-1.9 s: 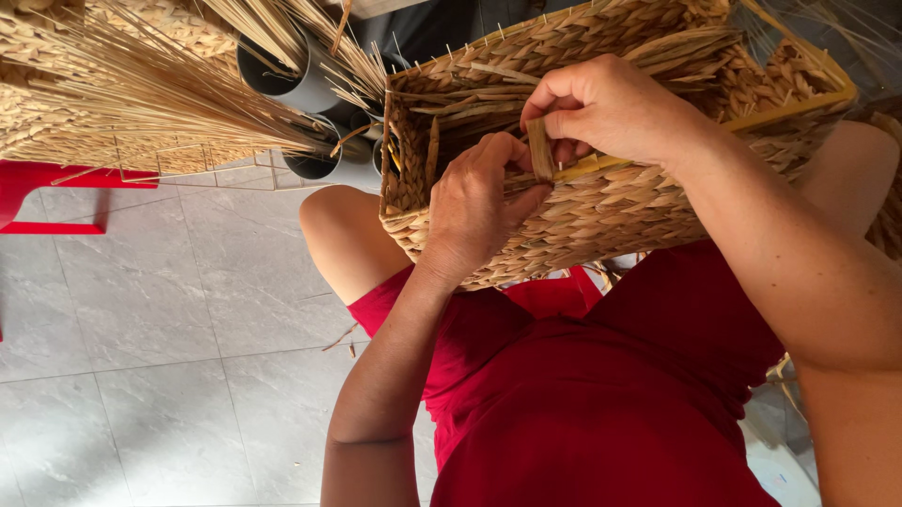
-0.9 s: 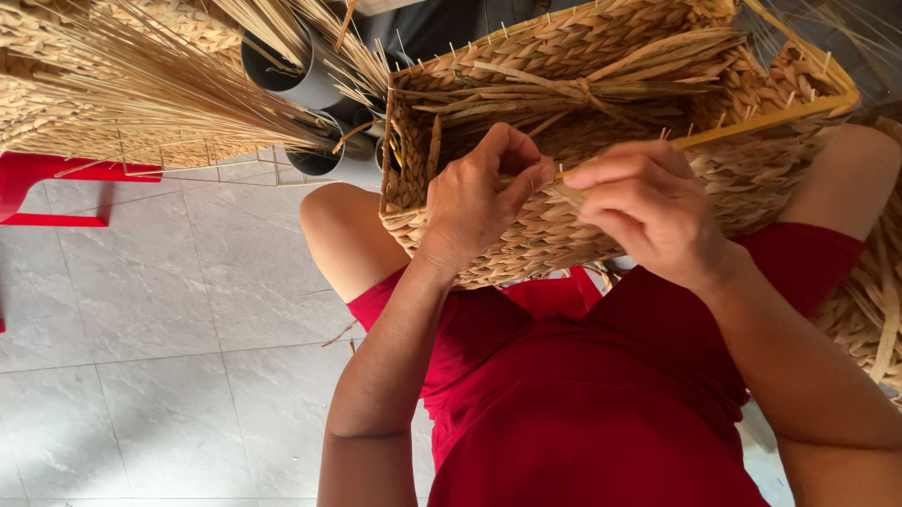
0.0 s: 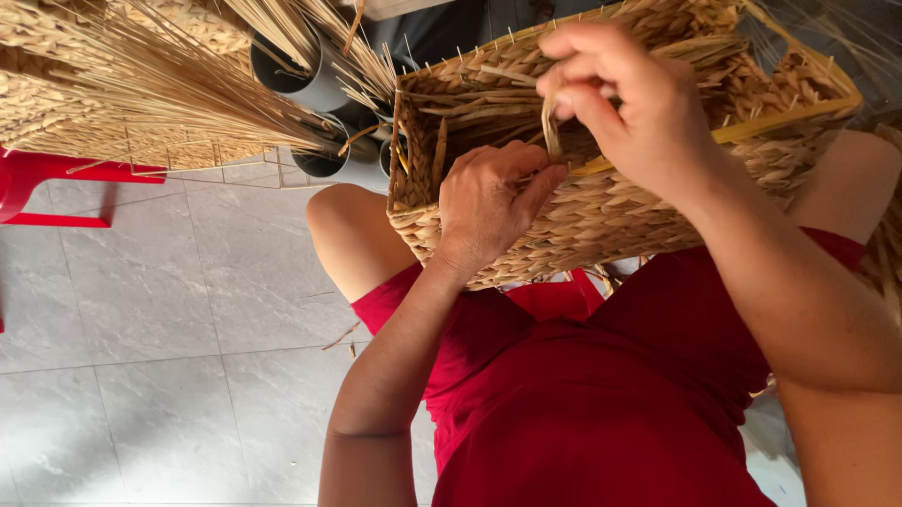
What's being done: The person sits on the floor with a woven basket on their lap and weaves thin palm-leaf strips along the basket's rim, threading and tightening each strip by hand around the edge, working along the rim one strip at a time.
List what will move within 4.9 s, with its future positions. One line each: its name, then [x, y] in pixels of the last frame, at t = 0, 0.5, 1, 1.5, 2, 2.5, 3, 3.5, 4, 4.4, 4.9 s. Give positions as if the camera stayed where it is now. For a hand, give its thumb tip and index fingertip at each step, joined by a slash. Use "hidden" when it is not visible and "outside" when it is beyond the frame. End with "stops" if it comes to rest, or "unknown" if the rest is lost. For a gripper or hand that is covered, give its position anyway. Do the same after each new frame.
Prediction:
short dried palm-leaf strip: [550, 127] [565, 141] [562, 160] [562, 170] [568, 174] [588, 192] [583, 179] [568, 134] [569, 160] [566, 163] [574, 173]
left hand: [564, 174]/[548, 172] [577, 189]/[568, 168] [574, 198]/[559, 175] [564, 198]/[553, 173] [551, 174]/[543, 180] [557, 175]/[548, 165] [560, 187]/[562, 172] [576, 176]/[559, 169] [568, 190]/[553, 170] [570, 192]/[545, 169] [571, 180]/[553, 172]
right hand: [560, 97]/[559, 79] [574, 117]/[563, 111] [574, 147]/[562, 139] [570, 177]/[569, 167] [581, 162]/[582, 145] [605, 194]/[619, 194] [586, 189]/[600, 198] [589, 132]/[564, 131] [580, 145]/[564, 138] [572, 154]/[560, 145] [582, 170]/[567, 163]

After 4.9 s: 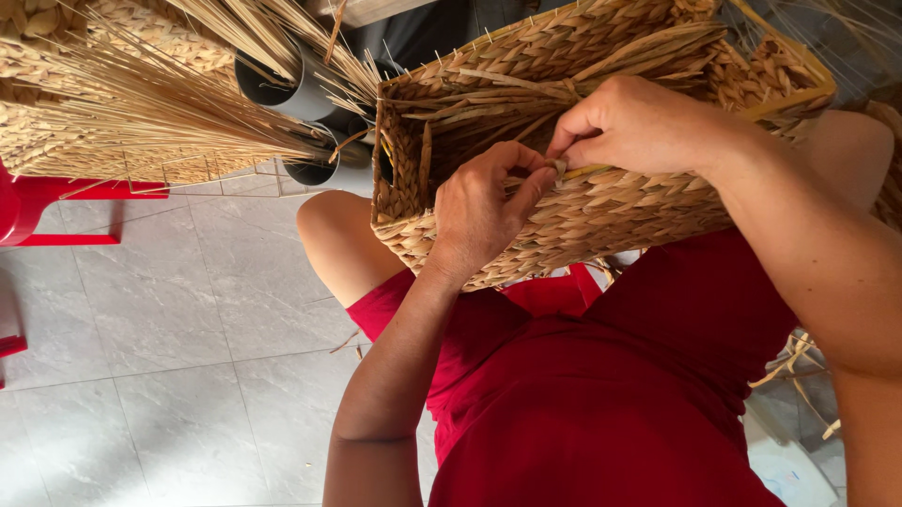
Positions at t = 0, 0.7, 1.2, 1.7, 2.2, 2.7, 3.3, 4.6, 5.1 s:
short dried palm-leaf strip: [558, 169] [549, 183] [580, 197] [567, 183] [577, 152] [577, 146] [566, 159] [563, 176] [565, 179]
left hand: [554, 176]/[537, 169] [550, 159]/[545, 178] [554, 166]/[537, 157] [550, 187]/[544, 165] [558, 179]/[557, 160] [570, 164]/[562, 161] [560, 183]/[551, 164] [555, 194]/[538, 164] [561, 197]/[546, 164]
right hand: [566, 164]/[552, 158] [550, 183]/[563, 176] [583, 194]/[602, 192] [570, 194]/[582, 189] [588, 125]/[602, 132] [587, 133]/[572, 128] [575, 144]/[561, 135] [542, 179]/[534, 188] [558, 177]/[540, 177]

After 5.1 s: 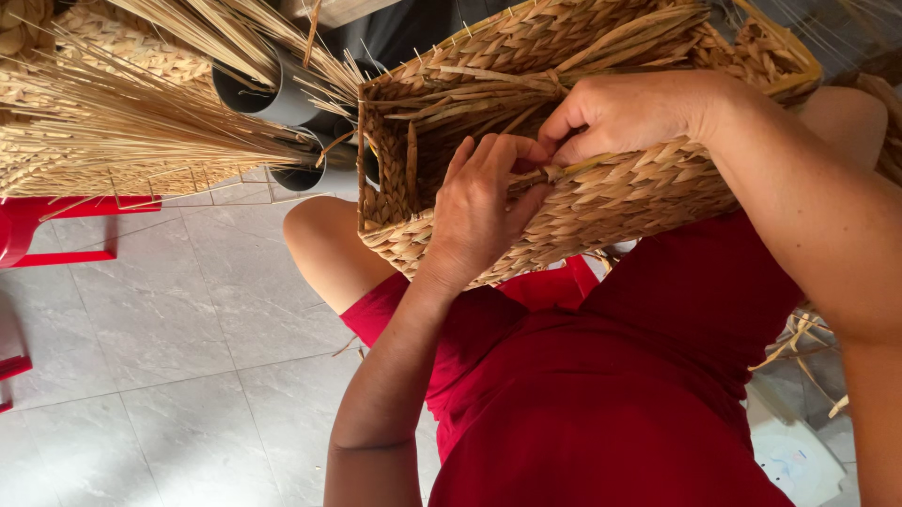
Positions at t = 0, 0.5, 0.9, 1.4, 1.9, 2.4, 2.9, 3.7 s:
left hand: [550, 189]/[532, 156] [549, 159]/[540, 156] [548, 151]/[541, 171] [549, 156]/[541, 152] [546, 179]/[549, 154] [549, 175]/[549, 153] [569, 174]/[554, 173] [568, 183]/[558, 178]
right hand: [545, 169]/[528, 170] [580, 154]/[589, 149] [551, 173]/[572, 171] [594, 171]/[611, 161] [570, 175]/[584, 176] [580, 151]/[597, 152] [722, 19]/[711, 16] [584, 34]/[585, 25]

